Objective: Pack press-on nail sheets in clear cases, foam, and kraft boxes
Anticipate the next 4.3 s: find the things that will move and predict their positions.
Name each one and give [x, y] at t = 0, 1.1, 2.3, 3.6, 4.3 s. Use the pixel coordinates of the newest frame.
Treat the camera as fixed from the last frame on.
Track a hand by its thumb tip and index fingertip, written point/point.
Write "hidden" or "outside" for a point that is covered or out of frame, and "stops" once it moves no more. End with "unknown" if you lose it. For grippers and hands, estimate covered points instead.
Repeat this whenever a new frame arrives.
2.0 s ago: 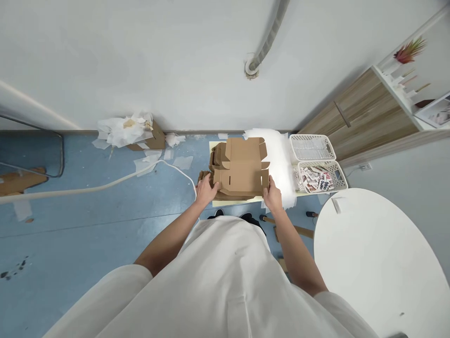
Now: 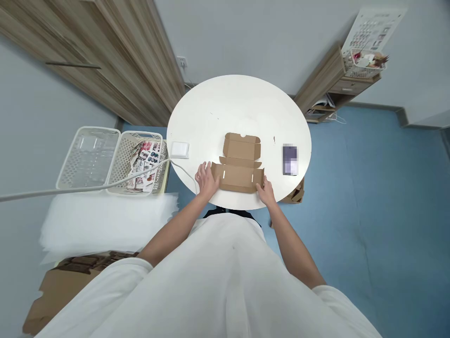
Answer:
left hand: [219, 176]/[211, 163] [231, 189]/[235, 181] [238, 188]/[241, 174] [229, 194]/[232, 172] unknown
right hand: [257, 184]/[264, 174] [272, 180]/[278, 173] [274, 171]/[278, 165] [257, 172]/[255, 170] [239, 197]/[242, 173]

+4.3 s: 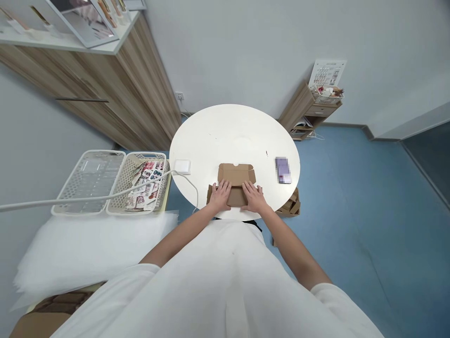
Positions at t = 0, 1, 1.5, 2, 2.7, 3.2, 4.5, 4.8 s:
right hand: [241, 208]/[242, 184] [237, 210]/[239, 184] [234, 210]/[236, 185] [231, 216]/[233, 189] unknown

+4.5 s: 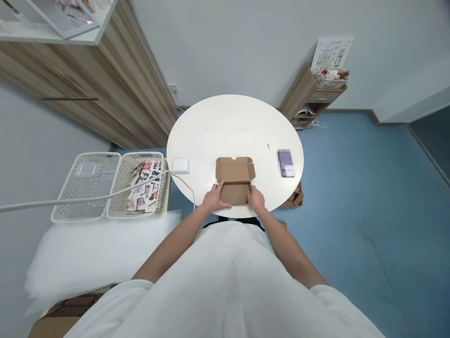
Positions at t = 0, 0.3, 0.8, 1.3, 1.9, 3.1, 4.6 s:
kraft cardboard mailer box: [235, 181] [237, 181] [242, 178] [244, 170] [245, 164] stops
white foam-wrapped nail case: [181, 165] [181, 165] [181, 165] [181, 165] [181, 165] [179, 167] [248, 173]
left hand: [231, 207]/[223, 180] [233, 206]/[226, 179] [231, 200]/[219, 186] [235, 194]/[228, 184] [238, 195]/[223, 184] [181, 172]/[171, 168] [242, 180]/[238, 177]
right hand: [251, 194]/[250, 193] [251, 193]/[251, 192] [253, 194]/[258, 188] [251, 191]/[255, 181] [253, 192]/[259, 177] [196, 176]/[199, 173] [252, 181]/[251, 177]

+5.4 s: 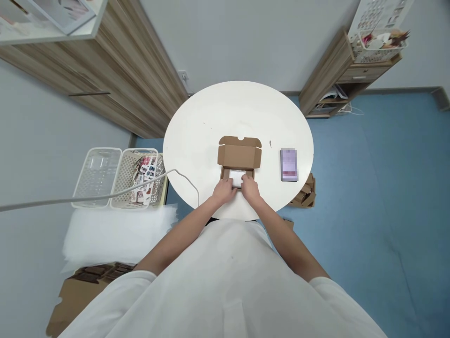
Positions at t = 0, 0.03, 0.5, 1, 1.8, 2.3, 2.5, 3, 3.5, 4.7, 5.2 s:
kraft cardboard mailer box: [238, 164] [238, 164] [238, 164] [238, 164] [237, 166] [237, 182] [237, 181] [237, 183] [236, 183] [235, 174] [236, 175]
left hand: [235, 189]/[233, 183] [235, 190]/[233, 184] [237, 190]/[235, 185] [212, 154]/[216, 158] [208, 155]/[223, 158] [222, 175]/[224, 173] [226, 183]/[225, 176] [229, 191]/[226, 183] [225, 202]/[221, 181] [221, 173]/[221, 170] [220, 174]/[221, 166]
right hand: [244, 184]/[242, 181] [244, 185]/[242, 181] [245, 187]/[240, 184] [271, 156]/[264, 159] [268, 157]/[251, 160] [255, 175]/[251, 173] [249, 186]/[249, 179] [246, 194]/[248, 185] [249, 204]/[251, 186] [253, 164]/[259, 176] [253, 171]/[251, 168]

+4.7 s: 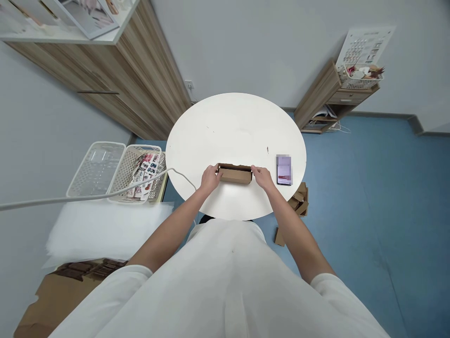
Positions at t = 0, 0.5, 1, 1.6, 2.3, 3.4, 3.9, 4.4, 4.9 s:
kraft cardboard mailer box: [235, 174] [235, 176] [235, 176] [233, 178] [232, 194] [272, 207] [315, 211] [320, 203] hidden
left hand: [221, 173]/[222, 170] [220, 174]/[222, 167] [220, 170]/[220, 169] [224, 175]/[220, 173] [221, 204]/[217, 189] [260, 210]/[258, 195] [310, 217]/[302, 198] [318, 210]/[307, 192] [303, 219]/[299, 210]
right hand: [252, 165]/[257, 177] [251, 172]/[249, 170] [250, 172]/[248, 172] [249, 175]/[247, 172] [241, 208]/[245, 197] [288, 217]/[289, 213] [332, 217]/[330, 217] [330, 208]/[331, 210] [315, 204]/[324, 204]

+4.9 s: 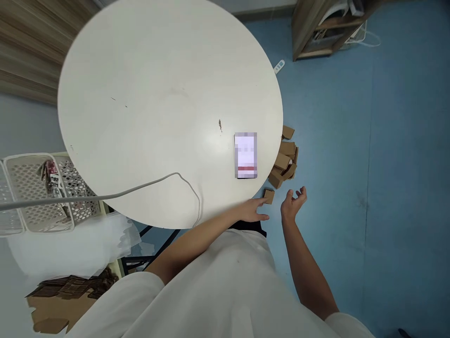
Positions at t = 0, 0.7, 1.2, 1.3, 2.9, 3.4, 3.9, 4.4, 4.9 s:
press-on nail sheet: hidden hidden hidden hidden [60, 206] [71, 195] [63, 197] [52, 209] [40, 224]
left hand: [269, 220]/[270, 201] [160, 209]/[163, 201] [124, 235]/[126, 229] [122, 239]/[124, 233] [55, 211]/[59, 204] [71, 201]/[71, 193] [67, 202]/[68, 196] [54, 214]/[50, 206] [42, 226]/[33, 220]
right hand: [292, 191]/[304, 187] [192, 216]/[199, 198] [146, 212]/[153, 202] [139, 215]/[146, 205] [60, 208]/[61, 197] [70, 204]/[73, 191] [58, 203]/[66, 191] [55, 206]/[57, 200] [27, 222]/[33, 217]

